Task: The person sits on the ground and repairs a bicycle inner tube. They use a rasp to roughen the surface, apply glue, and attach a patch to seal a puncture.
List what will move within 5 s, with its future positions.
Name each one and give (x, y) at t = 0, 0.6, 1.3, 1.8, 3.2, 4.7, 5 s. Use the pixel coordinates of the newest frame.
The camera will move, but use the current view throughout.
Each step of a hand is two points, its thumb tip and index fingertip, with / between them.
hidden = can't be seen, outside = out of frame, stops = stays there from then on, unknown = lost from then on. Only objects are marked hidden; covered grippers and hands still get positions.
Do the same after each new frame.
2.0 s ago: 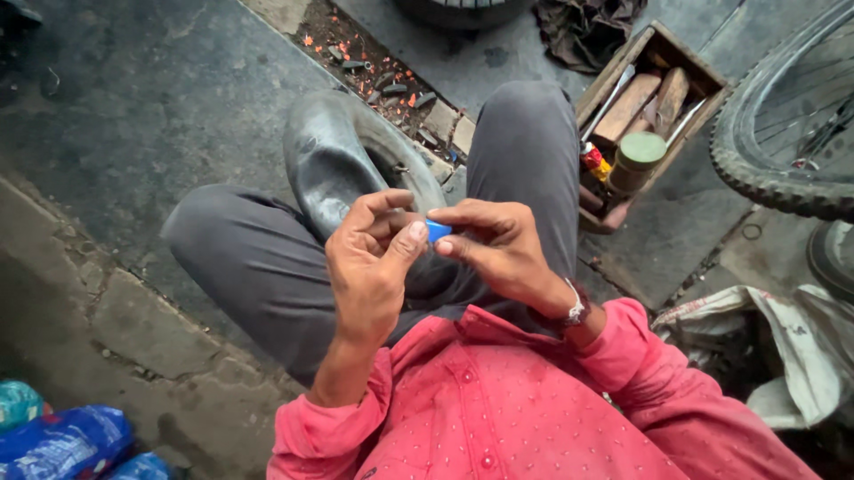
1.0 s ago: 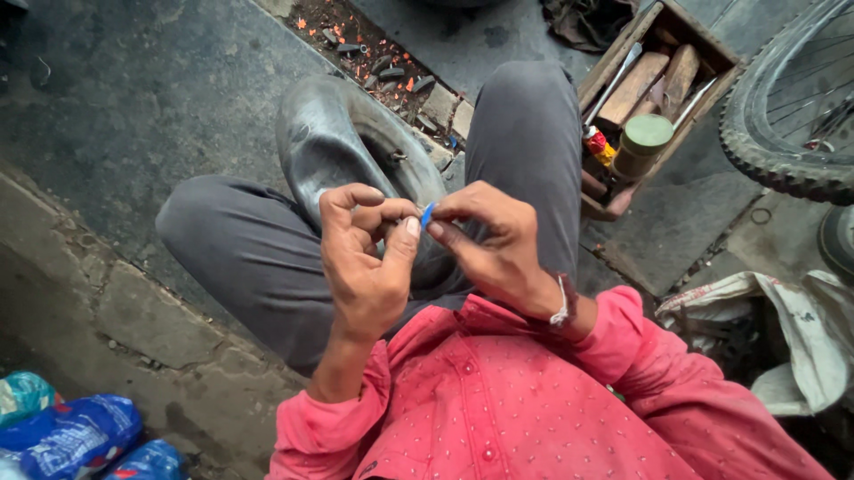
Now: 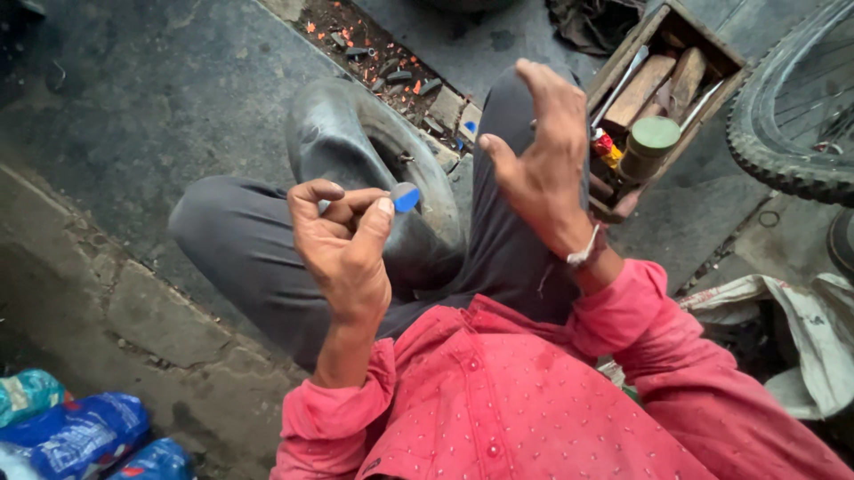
small round tube patch: (404, 197) (422, 205) (428, 206) (393, 199) (409, 186) (404, 206) (402, 206)
blue patch backing piece: (407, 203) (425, 214) (452, 158) (473, 115) (480, 98) stops
left hand: (386, 205)/(338, 191) (406, 213)/(373, 188) (414, 217)/(389, 199) (371, 210)/(333, 198) (381, 234)/(331, 164) (397, 246)/(375, 165) (398, 248)/(377, 168)
right hand: (494, 141)/(511, 100) (436, 223)/(433, 210) (438, 221)/(438, 213) (488, 117)/(490, 93) (423, 191)/(427, 191) (417, 204)/(418, 204) (417, 205)/(417, 206)

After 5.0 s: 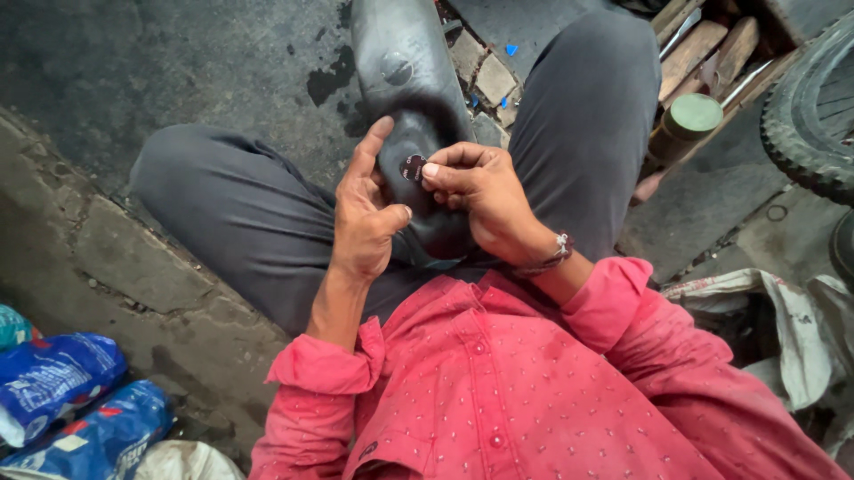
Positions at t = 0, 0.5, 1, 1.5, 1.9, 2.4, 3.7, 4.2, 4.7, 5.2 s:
black rubber inner tube: (411, 113) (412, 112) (411, 115) (411, 115) (411, 113) (414, 110) (396, 132) stops
small round tube patch: (414, 167) (429, 161) (416, 168) (412, 169) (412, 169) (409, 171) (373, 179) stops
left hand: (406, 214)/(389, 120) (406, 214)/(389, 121) (406, 214)/(390, 121) (406, 216)/(389, 123) (406, 217)/(391, 124) (405, 217)/(387, 127) (372, 172)/(354, 153) (377, 185)/(361, 162) (377, 190)/(359, 158) (365, 165)/(354, 159)
right hand: (430, 167)/(430, 168) (445, 163)/(445, 163) (430, 171)/(430, 167) (428, 170)/(428, 168) (425, 169)/(427, 169) (430, 163)/(437, 163) (429, 157)/(429, 137) stops

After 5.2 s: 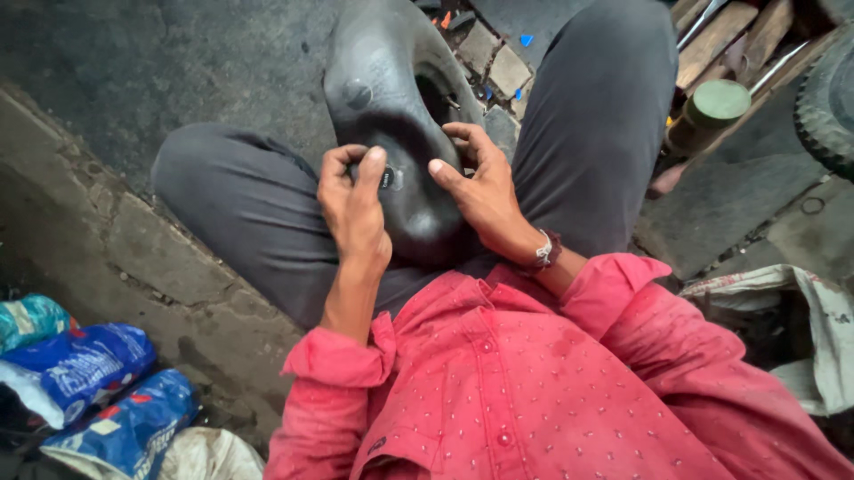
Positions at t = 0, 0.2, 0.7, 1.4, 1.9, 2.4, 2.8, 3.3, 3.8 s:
black rubber inner tube: (400, 127) (397, 127) (400, 126) (371, 129) (392, 123) (384, 127) (388, 140) (399, 145) (392, 144)
small round tube patch: (386, 177) (379, 178) (388, 184) (385, 192) (411, 182) (400, 178) (376, 173) (392, 188) (378, 191)
clear plastic patch film: hidden hidden hidden hidden (415, 185) (423, 209) (488, 66) (449, 99) hidden
left hand: (376, 160)/(365, 154) (375, 177)/(349, 157) (389, 184)/(397, 179) (387, 199)/(350, 143) (407, 198)/(359, 124) (405, 210)/(361, 120) (383, 177)/(342, 126) (394, 185)/(367, 132) (377, 187)/(356, 133)
right hand: (435, 164)/(443, 130) (442, 157)/(449, 125) (431, 188)/(424, 151) (426, 206)/(405, 161) (425, 197)/(419, 180) (443, 208)/(434, 195) (500, 82)/(490, 20) (455, 117)/(471, 57) (503, 75)/(511, 19)

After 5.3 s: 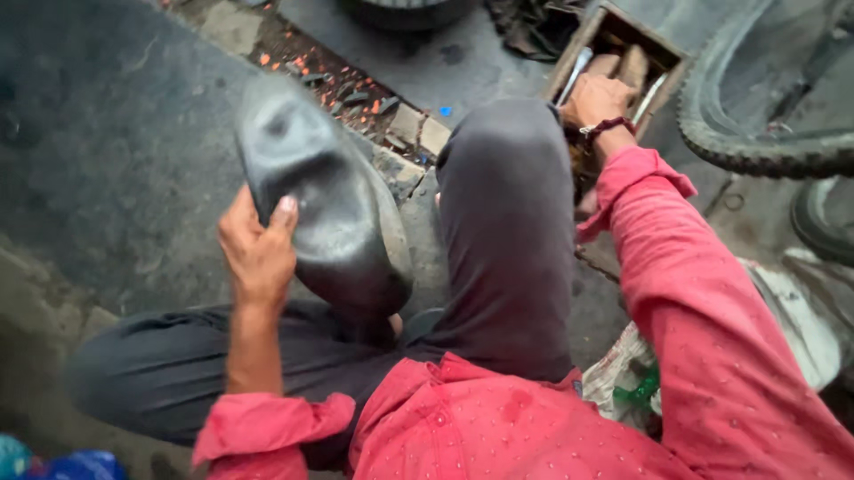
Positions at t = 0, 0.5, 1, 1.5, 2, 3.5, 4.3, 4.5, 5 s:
black rubber inner tube: (324, 197) (225, 237) (231, 214) (272, 207) (267, 211) (278, 210) (281, 213) (283, 212) (288, 211)
flat wooden block: (602, 69) (603, 69) (442, 115) (391, 178) (379, 167) stops
long flat screwdriver: (568, 85) (568, 85) (568, 85) (568, 85) (541, 143) (490, 103) (420, 197) (420, 202) (441, 201)
left hand: (286, 203)/(277, 187) (172, 222)/(182, 212) (349, 211)/(340, 215) (358, 197)/(352, 189) (360, 213)/(351, 181) (370, 213)/(350, 176) (374, 206)/(347, 166) stops
right hand: (561, 95)/(582, 86) (577, 98)/(603, 71) (490, 157)/(489, 107) (421, 192)/(407, 160) (557, 126)/(578, 106) (495, 132)/(509, 113) (493, 222)/(499, 223) (492, 227)/(503, 228) (498, 216)/(510, 214)

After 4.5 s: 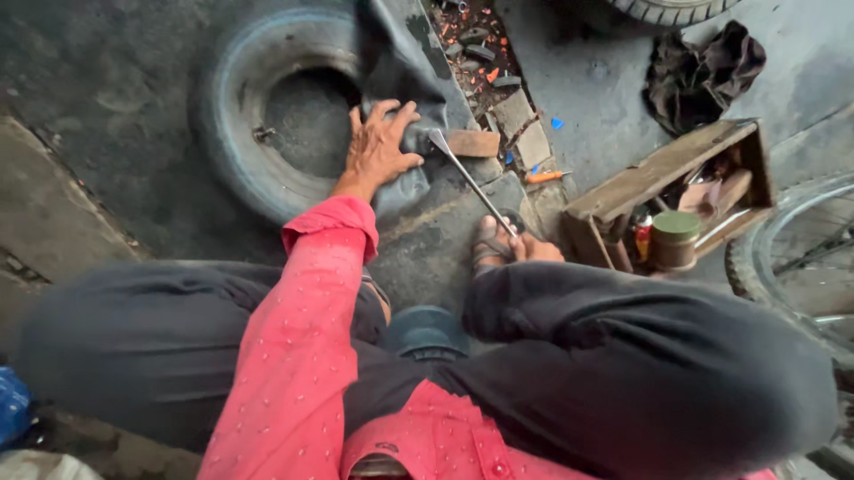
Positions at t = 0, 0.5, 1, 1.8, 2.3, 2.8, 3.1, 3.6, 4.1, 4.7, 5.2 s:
black rubber inner tube: (318, 113) (322, 114) (322, 114) (315, 115) (316, 111) (315, 118) (314, 114) (320, 106) (303, 100) (284, 94) (297, 97)
flat wooden block: (471, 143) (471, 143) (471, 143) (471, 143) (471, 143) (471, 143) (471, 143) (471, 143) (471, 143) (471, 143) (488, 132)
long flat screwdriver: (480, 195) (505, 210) (515, 212) (530, 215) (539, 221) (533, 213) (556, 208) (528, 203) (569, 246) (637, 318) (637, 318)
brown sandpaper piece: (701, 196) (701, 196) (701, 196) (701, 196) (701, 196) (701, 196) (701, 196) (701, 196) (701, 196) (673, 193) (630, 187)
left hand: (420, 162)/(416, 108) (422, 160)/(417, 105) (421, 158)/(416, 107) (422, 157)/(415, 107) (421, 156)/(415, 107) (422, 155)/(415, 104) (419, 154)/(413, 104) (420, 151)/(412, 97) (424, 143)/(416, 101) (422, 145)/(422, 104) (445, 137)/(449, 111)
right hand: (513, 242)/(519, 245) (526, 237)/(535, 239) (530, 244)/(538, 245) (527, 242)/(535, 242) (535, 244)/(542, 244) (533, 250)/(539, 249) (530, 250)/(536, 249) (533, 249)/(539, 247) (529, 304)/(533, 303) (681, 194)/(694, 192) (611, 199)/(618, 191)

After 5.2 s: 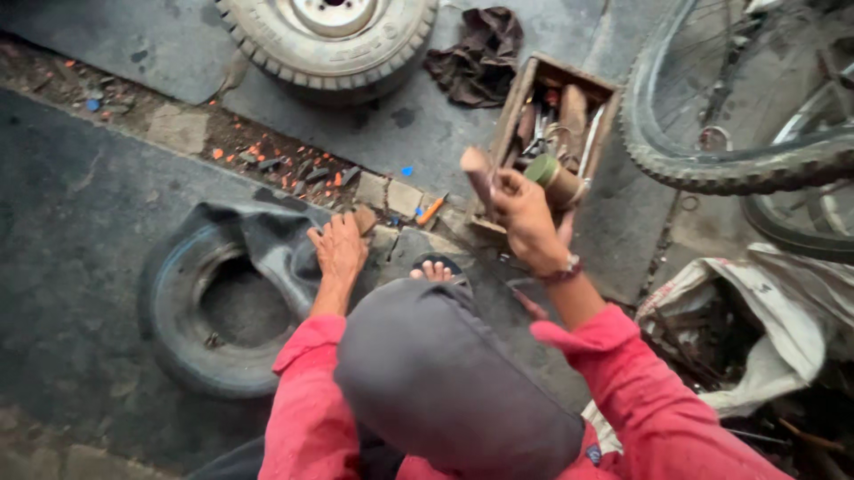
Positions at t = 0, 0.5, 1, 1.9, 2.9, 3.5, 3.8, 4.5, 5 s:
black rubber inner tube: (240, 296) (229, 304) (229, 304) (229, 304) (229, 304) (229, 304) (252, 280) (204, 253) (255, 202)
flat wooden block: (360, 220) (315, 234) (318, 216) (322, 209) (365, 213) (386, 216) (415, 194) (290, 233) (338, 217)
brown sandpaper piece: (479, 175) (361, 174) (346, 210) (349, 206) (381, 194) (406, 212) (430, 204) (327, 216) (363, 210)
left hand: (363, 236)/(350, 218) (319, 198)/(317, 187) (313, 191)/(331, 177) (333, 188)/(315, 177) (398, 200)/(362, 175) (299, 236)/(259, 232) (229, 348)/(220, 365) (302, 262)/(269, 264) (301, 210)/(235, 182)
right hand: (490, 188)/(490, 177) (379, 161)/(383, 155) (372, 231)/(341, 212) (377, 203)/(394, 207) (399, 187)/(389, 152) (389, 174)/(386, 159) (416, 162)/(420, 157) (301, 147)/(314, 161) (353, 153)/(356, 159)

